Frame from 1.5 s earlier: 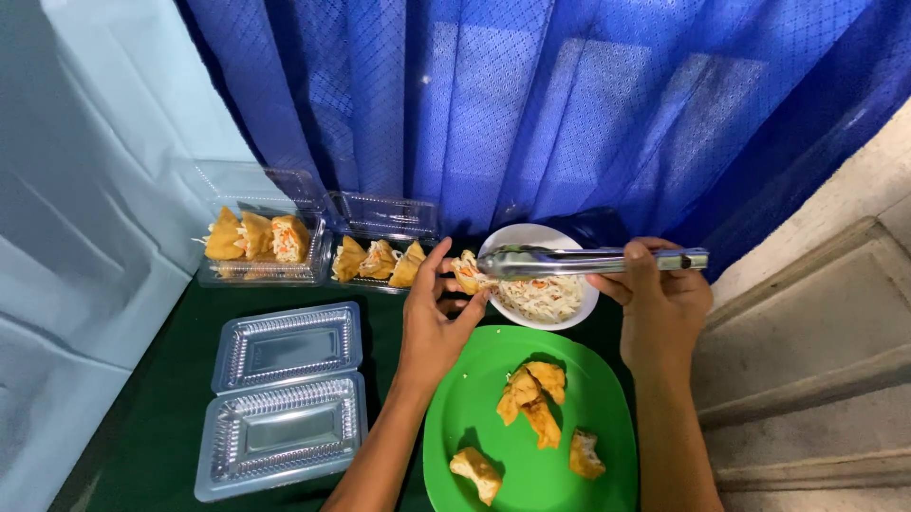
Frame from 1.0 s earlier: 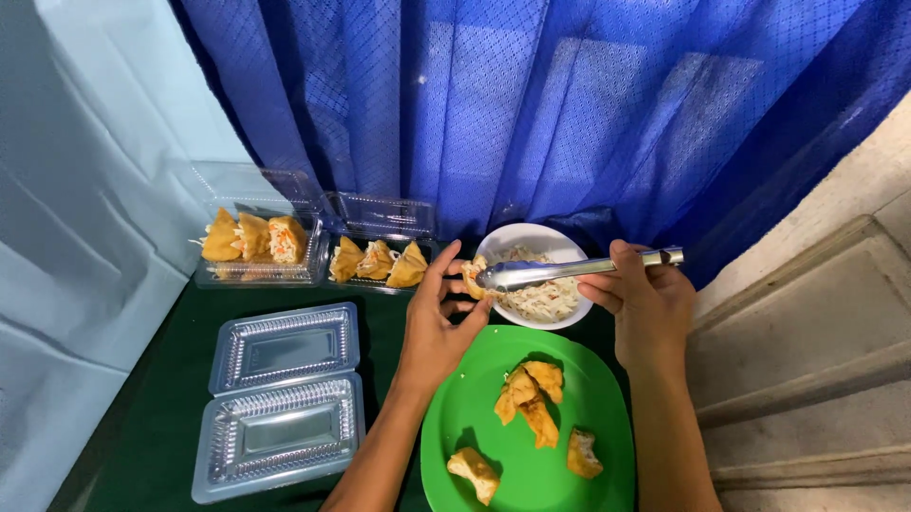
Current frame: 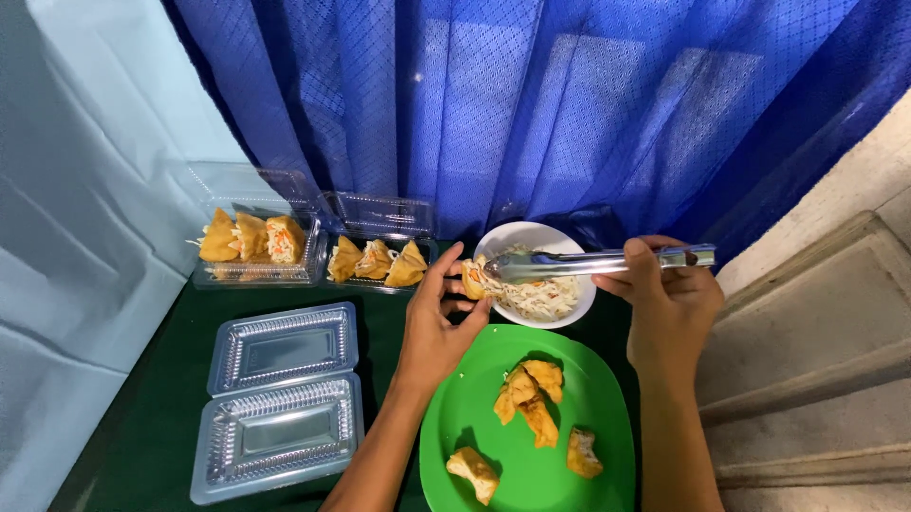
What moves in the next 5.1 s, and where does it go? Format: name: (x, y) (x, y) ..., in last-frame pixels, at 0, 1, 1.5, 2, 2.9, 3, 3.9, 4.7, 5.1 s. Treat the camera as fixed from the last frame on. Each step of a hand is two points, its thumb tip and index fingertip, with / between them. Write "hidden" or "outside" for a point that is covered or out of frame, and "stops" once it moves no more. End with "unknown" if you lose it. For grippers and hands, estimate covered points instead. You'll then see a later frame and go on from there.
metal tongs: (598, 262) (579, 269) (591, 265) (595, 269) (600, 262) (598, 264) (595, 269) (620, 262) (626, 257)
right hand: (638, 242)/(637, 250) (609, 245)/(614, 250) (633, 248)/(634, 252) (630, 246)/(632, 252) (643, 242)/(642, 247) (635, 243)/(633, 248) (638, 246)/(636, 256) (663, 241)/(660, 259) (649, 238)/(654, 245)

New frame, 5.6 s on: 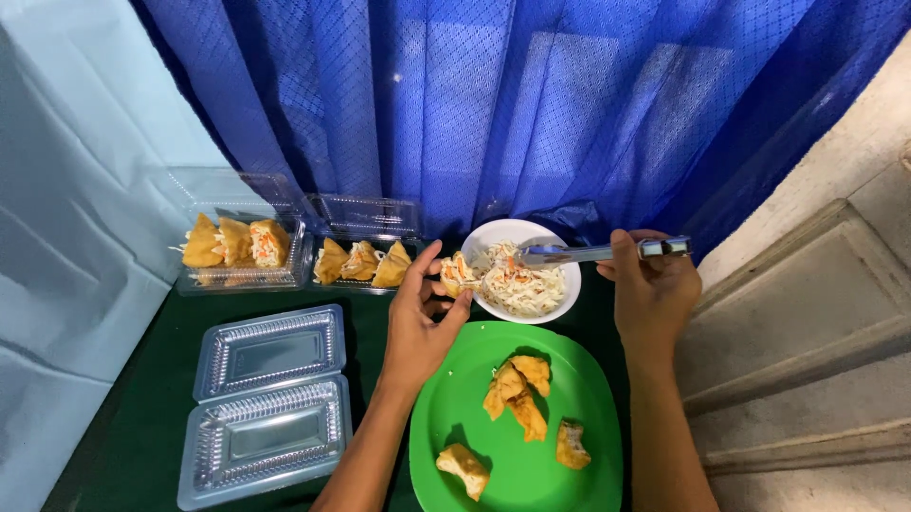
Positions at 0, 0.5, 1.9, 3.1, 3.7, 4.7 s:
metal tongs: (604, 252) (594, 252) (560, 265) (569, 264) (583, 262) (590, 262)
stuffed fried tofu piece: (455, 276) (457, 276) (462, 283) (454, 277) (467, 282) (474, 289)
left hand: (471, 299)/(439, 247) (472, 300)/(442, 248) (479, 306)/(447, 249) (471, 301)/(436, 249) (464, 308)/(456, 267) (479, 313)/(463, 268)
right hand: (621, 233)/(625, 243) (604, 233)/(617, 242) (598, 237)/(597, 249) (606, 239)/(607, 252) (615, 238)/(618, 246) (627, 237)/(624, 246)

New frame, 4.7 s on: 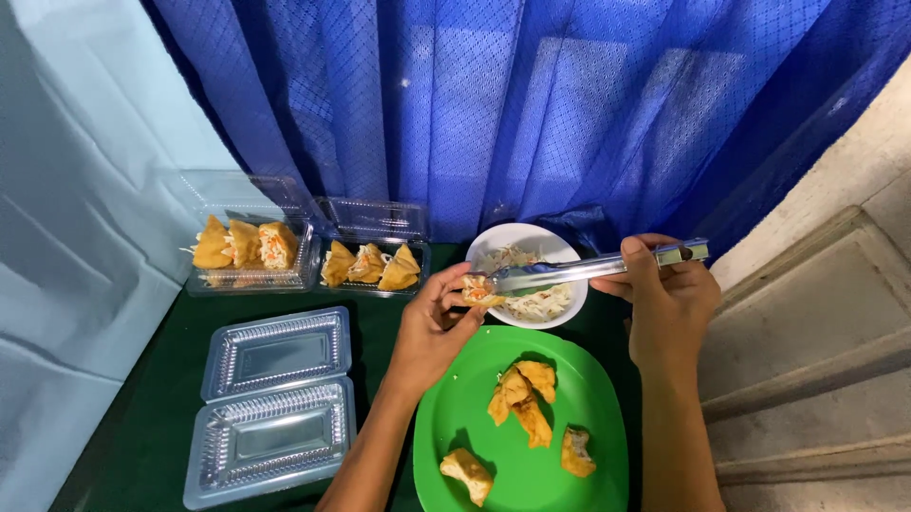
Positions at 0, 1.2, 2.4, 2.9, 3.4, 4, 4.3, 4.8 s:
right hand: (634, 242)/(631, 251) (630, 248)/(633, 251) (630, 252)/(640, 251) (619, 254)/(627, 252) (610, 256)/(620, 251) (623, 255)/(630, 251) (597, 273)/(615, 258) (593, 282)/(606, 260)

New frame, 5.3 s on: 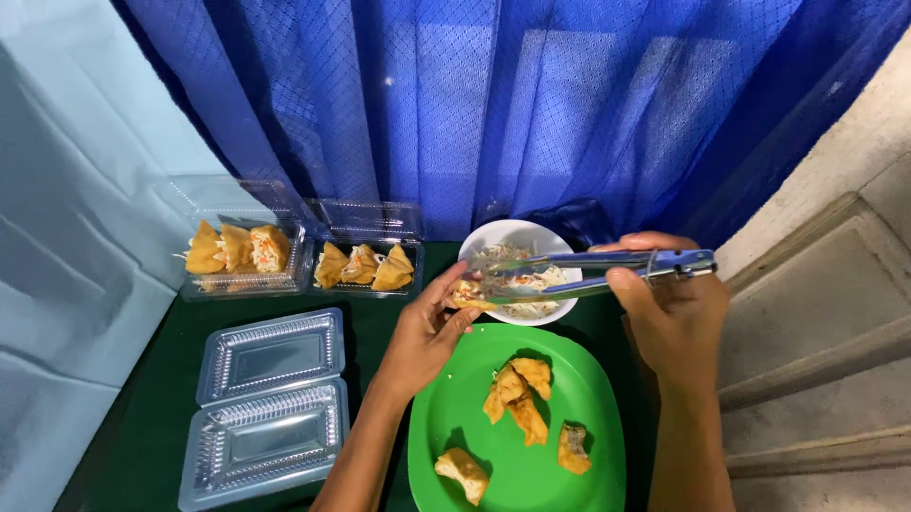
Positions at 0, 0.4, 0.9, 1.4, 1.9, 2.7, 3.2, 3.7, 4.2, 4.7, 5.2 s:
metal tongs: (596, 272) (615, 253) (607, 256) (591, 258) (578, 264) (579, 265) (586, 253) (596, 251) (596, 255) (593, 253) (589, 250)
stuffed fried tofu piece: (467, 294) (455, 281) (450, 278) (461, 289) (461, 289) (461, 289) (442, 275) (444, 276) (452, 277) (481, 261) (478, 220)
left hand: (476, 317)/(463, 265) (464, 301)/(450, 259) (462, 296)/(438, 255) (469, 306)/(444, 254) (467, 305)/(443, 249) (467, 304)/(444, 248) (448, 290)/(426, 248) (452, 292)/(432, 250) (458, 292)/(436, 251) (478, 283)/(466, 225) (471, 238)/(468, 177)
right hand: (611, 268)/(628, 248) (628, 236)/(641, 233) (616, 243)/(631, 241) (627, 238)/(629, 240) (601, 244)/(605, 242) (607, 243)/(612, 240) (600, 234)/(618, 233) (609, 233)/(631, 234) (606, 241)/(624, 241) (594, 240)/(616, 236) (589, 238)/(607, 240)

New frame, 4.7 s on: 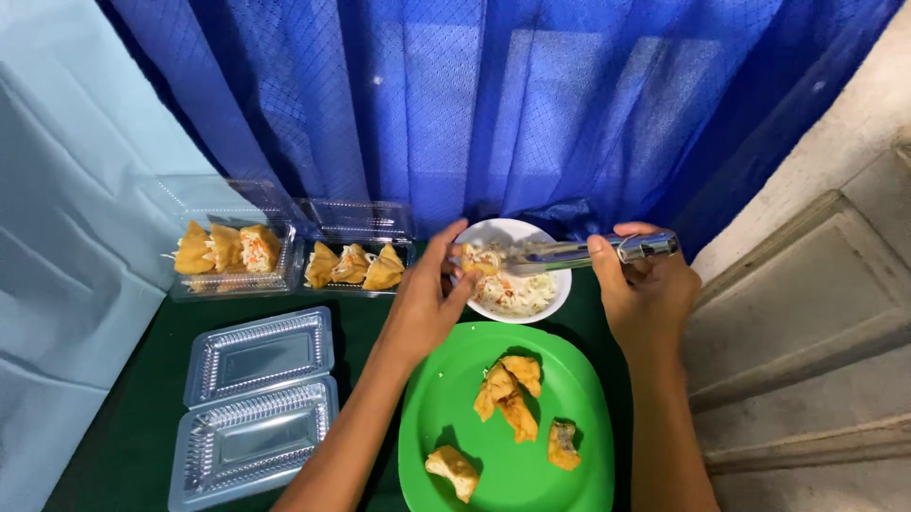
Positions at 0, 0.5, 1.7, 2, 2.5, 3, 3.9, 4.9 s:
metal tongs: (588, 253) (583, 250) (565, 243) (566, 246) (579, 252) (588, 246) (574, 283) (564, 297)
stuffed fried tofu piece: (477, 260) (474, 220) (458, 272) (459, 273) (451, 269) (456, 270) (462, 284) (486, 296)
left hand: (474, 282)/(462, 225) (467, 238)/(464, 177) (458, 287)/(432, 233) (460, 288)/(436, 234) (453, 284)/(432, 236) (455, 286)/(434, 235) (461, 303)/(448, 269) (478, 332)/(476, 278)
right hand: (589, 240)/(610, 236) (584, 238)/(601, 240) (585, 219)/(596, 221) (587, 224)/(597, 225) (604, 229)/(612, 230) (635, 222)/(635, 229) (579, 323)/(605, 286) (501, 305)/(501, 288)

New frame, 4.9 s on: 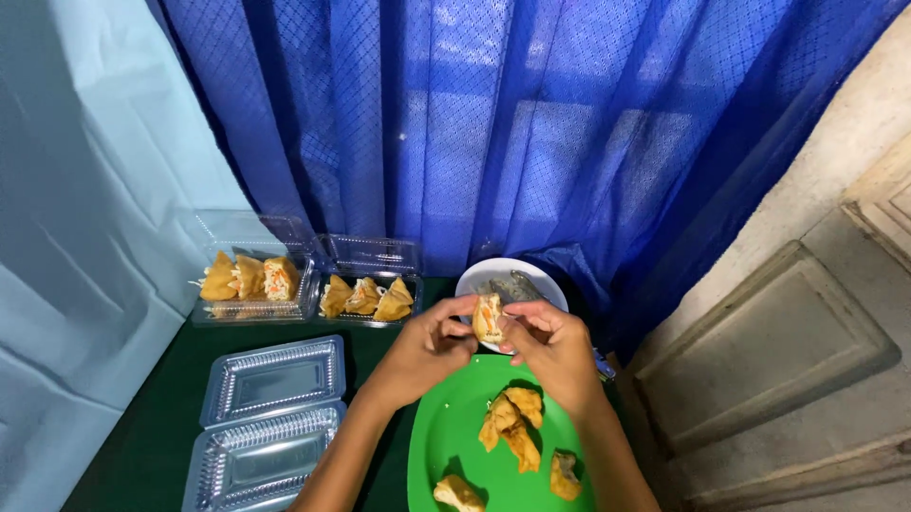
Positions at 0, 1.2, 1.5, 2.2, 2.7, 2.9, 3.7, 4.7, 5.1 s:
metal tongs: (558, 321) (563, 288) (567, 285) (564, 303) (564, 303) (558, 305) stops
stuffed fried tofu piece: (488, 319) (463, 314) (457, 315) (461, 321) (454, 321) (451, 321) (445, 323) (452, 327) (454, 328)
left hand: (480, 350)/(480, 302) (458, 338)/(461, 301) (449, 334)/(458, 296) (449, 339)/(462, 303) (436, 325)/(459, 300) (448, 326)/(457, 304) (443, 325)/(458, 304) (446, 330)/(463, 312) (448, 331)/(466, 311)
right hand: (501, 326)/(502, 312) (563, 304)/(599, 276) (553, 300)/(574, 282) (584, 303)/(594, 293) (591, 302)/(601, 292) (582, 304)/(589, 295) stops

